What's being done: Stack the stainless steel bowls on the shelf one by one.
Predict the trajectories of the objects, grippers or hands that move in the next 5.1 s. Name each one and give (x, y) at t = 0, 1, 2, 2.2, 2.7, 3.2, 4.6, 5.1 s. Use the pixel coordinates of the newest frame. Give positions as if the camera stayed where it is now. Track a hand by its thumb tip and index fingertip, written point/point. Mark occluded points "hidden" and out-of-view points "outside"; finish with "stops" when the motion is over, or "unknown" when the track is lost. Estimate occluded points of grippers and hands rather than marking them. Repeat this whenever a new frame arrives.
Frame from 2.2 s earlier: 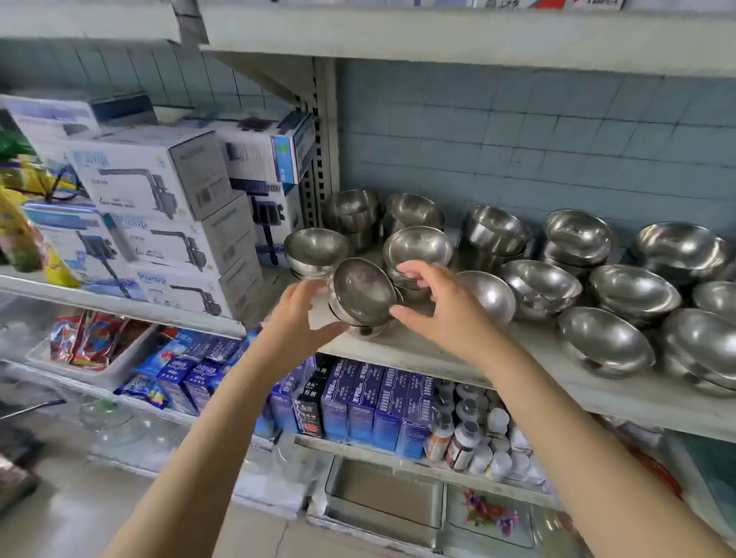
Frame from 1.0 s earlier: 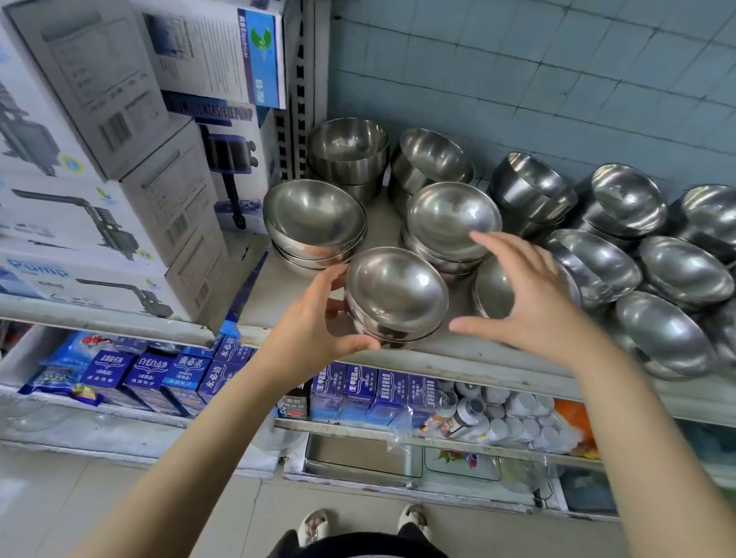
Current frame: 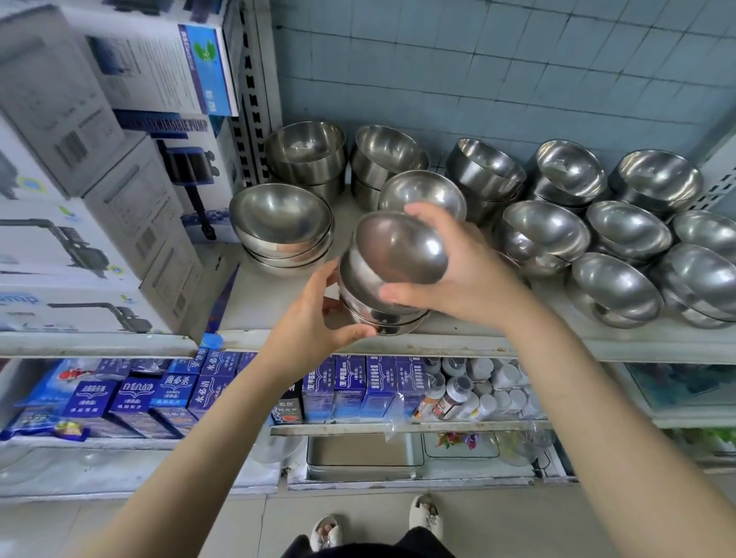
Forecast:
pair of nested steel bowls: (379, 306) (392, 315) (388, 317) (387, 318) (397, 320) stops
shallow steel bowl: (398, 253) (389, 269) (387, 298) (386, 299) (391, 298) (392, 297) (399, 301) (398, 301)
shallow steel bowl: (513, 274) (483, 282) (391, 252) (388, 253) (400, 257) (405, 258) (405, 288) (403, 289)
shallow steel bowl: (545, 230) (545, 230) (545, 230) (545, 230) (525, 231) (520, 234) (408, 243) (399, 240)
left hand: (377, 336)/(346, 260) (382, 324)/(350, 256) (385, 323)/(350, 260) (383, 324)/(348, 260) (391, 327)/(347, 268) (400, 327)/(345, 278) (389, 325)/(335, 270) (319, 268)/(229, 228)
right hand: (381, 294)/(402, 205) (467, 320)/(484, 243) (379, 292)/(391, 208) (379, 295)/(390, 210) (494, 255)/(515, 198) (517, 261)/(541, 208) (439, 278)/(437, 172) (399, 336)/(447, 243)

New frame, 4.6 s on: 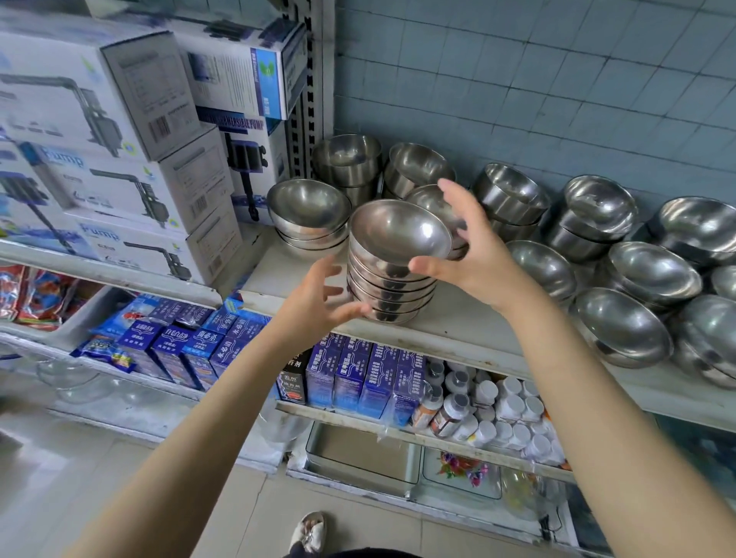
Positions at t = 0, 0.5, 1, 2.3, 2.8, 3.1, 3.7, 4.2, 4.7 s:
pair of nested steel bowls: (390, 308) (387, 307) (374, 298) (310, 260) stops
shallow steel bowl: (391, 292) (390, 292) (377, 282) (309, 245) stops
shallow steel bowl: (393, 278) (394, 280) (381, 271) (308, 233) stops
shallow steel bowl: (399, 237) (400, 239) (385, 231) (308, 198) stops
stack of three steel bowls: (309, 215) (310, 216) (286, 225) (370, 285) (465, 287) (464, 286) (467, 289) (441, 283) (388, 273)
left hand: (373, 308)/(343, 257) (332, 255)/(267, 211) (306, 270)/(269, 224) (365, 355)/(341, 276) (460, 343)/(434, 271) (455, 337)/(437, 266) (456, 331)/(445, 260) (427, 328)/(420, 262) (382, 317)/(364, 254)
right hand: (407, 263)/(435, 180) (385, 323)/(446, 249) (375, 311)/(426, 248) (452, 252)/(419, 240) (468, 332)/(498, 240) (461, 333)/(503, 254) (473, 314)/(489, 237) (448, 308)/(465, 240) (454, 233)/(470, 187)

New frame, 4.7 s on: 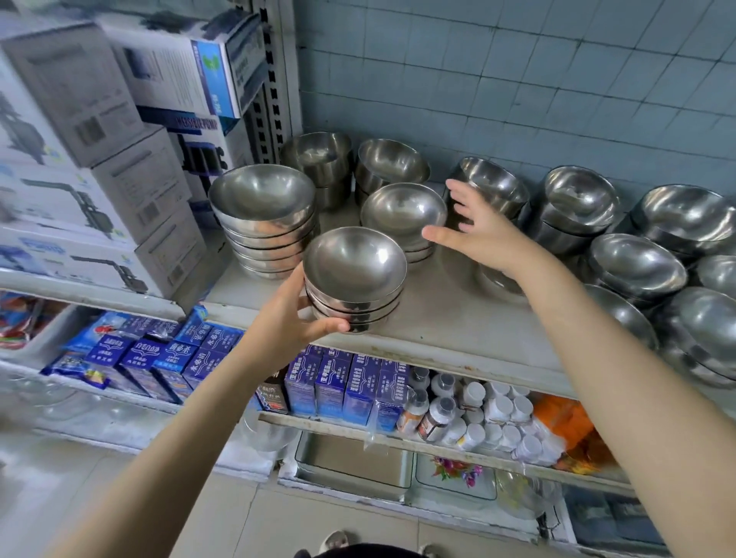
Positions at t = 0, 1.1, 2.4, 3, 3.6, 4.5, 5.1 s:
stack of three steel bowls: (354, 277) (356, 305) (361, 305) (360, 307) (360, 308) (387, 268) (386, 273)
shallow steel bowl: (404, 214) (360, 253) (357, 254) (358, 284) (360, 284) (390, 251) (388, 254)
shallow steel bowl: (412, 244) (412, 244) (432, 176) (362, 244) (363, 241) (398, 216) (396, 216)
shallow steel bowl: hidden hidden (422, 242) (422, 242) (422, 242) (543, 247) (528, 258)
left hand: (350, 325)/(329, 258) (360, 324)/(332, 267) (360, 324)/(331, 268) (363, 323)/(332, 269) (361, 322)/(330, 266) (398, 290)/(357, 256) (512, 323)/(464, 264)
right hand: (421, 233)/(441, 182) (372, 289)/(390, 211) (436, 195)/(450, 136) (376, 273)/(385, 186) (435, 277)/(432, 263) (556, 279)/(559, 270) (568, 307)/(570, 271)

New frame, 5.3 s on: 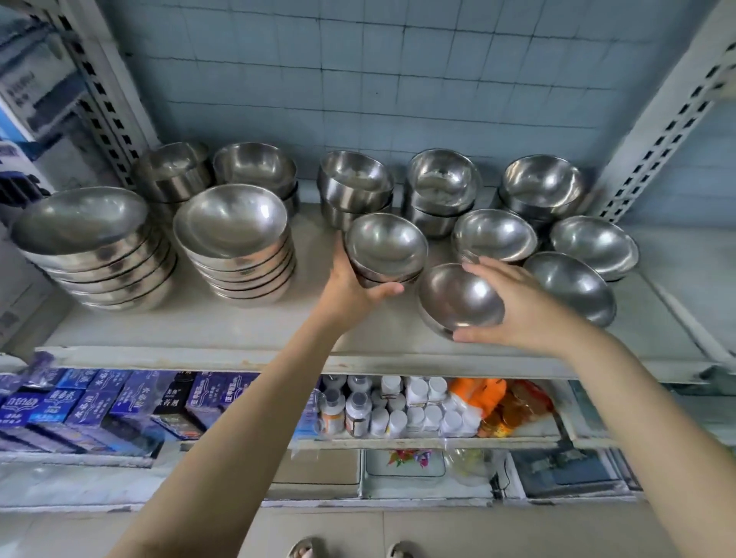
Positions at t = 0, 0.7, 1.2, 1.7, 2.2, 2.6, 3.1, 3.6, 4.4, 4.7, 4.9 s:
shallow steel bowl: (386, 245) (361, 278) (354, 292) (356, 305) (360, 295) stops
shallow steel bowl: (384, 274) (364, 311) (354, 315) (353, 320) (359, 307) stops
shallow steel bowl: (460, 299) (456, 314) (332, 254) (335, 276) (352, 262) (362, 257) (351, 283) (358, 281) (361, 282) (358, 284) (353, 284)
shallow steel bowl: (495, 236) (495, 236) (495, 236) (495, 236) (485, 233) (471, 216) (354, 242) (365, 245) (365, 245) (367, 246) (361, 269)
shallow steel bowl: (486, 259) (486, 259) (486, 259) (486, 259) (486, 259) (486, 259) (486, 259) (480, 249) (451, 269) (402, 190) (346, 225)
left hand: (402, 290)/(352, 234) (364, 326)/(336, 268) (364, 330)/(335, 266) (369, 327)/(336, 276) (369, 318)/(329, 266) (370, 314)/(331, 261) (370, 313)/(335, 263) stops
right hand: (452, 337)/(460, 261) (437, 347)/(439, 272) (352, 281)/(377, 197) (369, 260)/(392, 210) (460, 254)/(493, 210) (446, 245)/(478, 189) (339, 278)/(357, 211) (448, 233)/(467, 232) (433, 298)/(444, 229) (382, 214)/(404, 141) (327, 261)/(344, 181)

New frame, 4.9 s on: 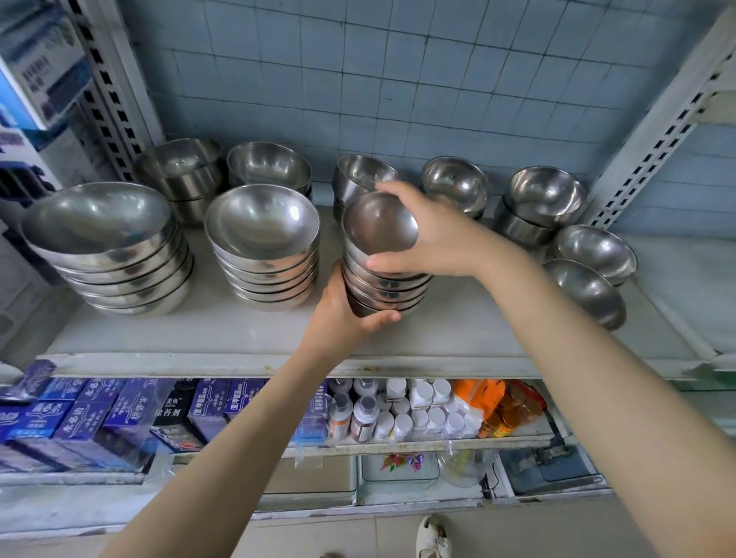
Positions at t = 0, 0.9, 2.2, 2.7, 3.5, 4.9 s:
pair of nested steel bowls: (587, 296) (587, 296) (595, 295) (542, 286) (535, 280) (515, 296)
shallow steel bowl: (595, 253) (595, 253) (595, 253) (595, 253) (593, 253) (507, 262)
left hand: (398, 316)/(360, 262) (396, 305)/(352, 259) (548, 339)/(486, 277) (502, 333)/(449, 277) (515, 319)/(446, 268) (513, 315)/(454, 261)
right hand: (367, 265)/(377, 185) (374, 270)/(380, 183) (548, 325)/(546, 266) (524, 315)/(519, 252) (573, 270)/(598, 231) (518, 294)/(504, 216)

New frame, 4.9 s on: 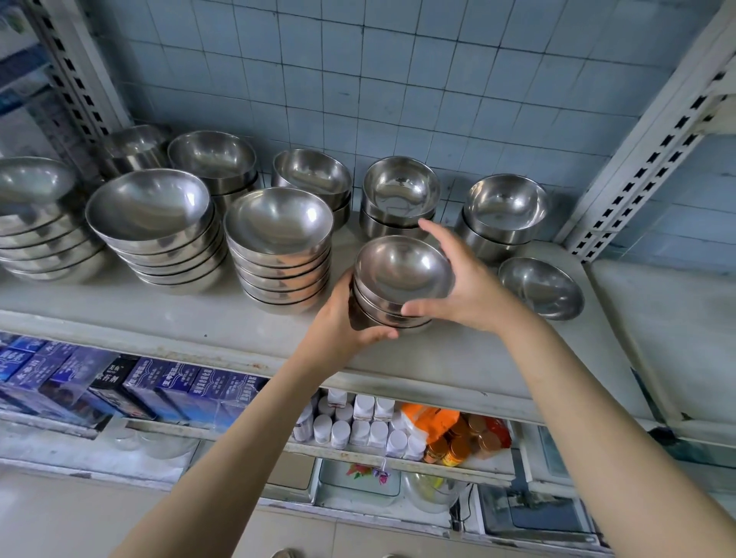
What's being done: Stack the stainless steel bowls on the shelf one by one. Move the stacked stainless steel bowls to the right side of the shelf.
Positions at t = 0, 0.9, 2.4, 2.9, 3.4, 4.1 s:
pair of nested steel bowls: (393, 311) (386, 300) (379, 307) (385, 304) stops
shallow steel bowl: (403, 273) (384, 272) (382, 290) stops
shallow steel bowl: (541, 288) (432, 230) (389, 253) stops
left hand: (404, 333)/(367, 266) (400, 322)/(354, 265) (390, 325)/(348, 272) (385, 284)/(381, 243) (532, 264)/(465, 210) (503, 264)/(473, 232)
right hand: (402, 309)/(417, 222) (414, 271)/(441, 194) (385, 300)/(401, 206) (478, 261)/(491, 218) (574, 221)/(590, 191) (524, 246)/(542, 197)

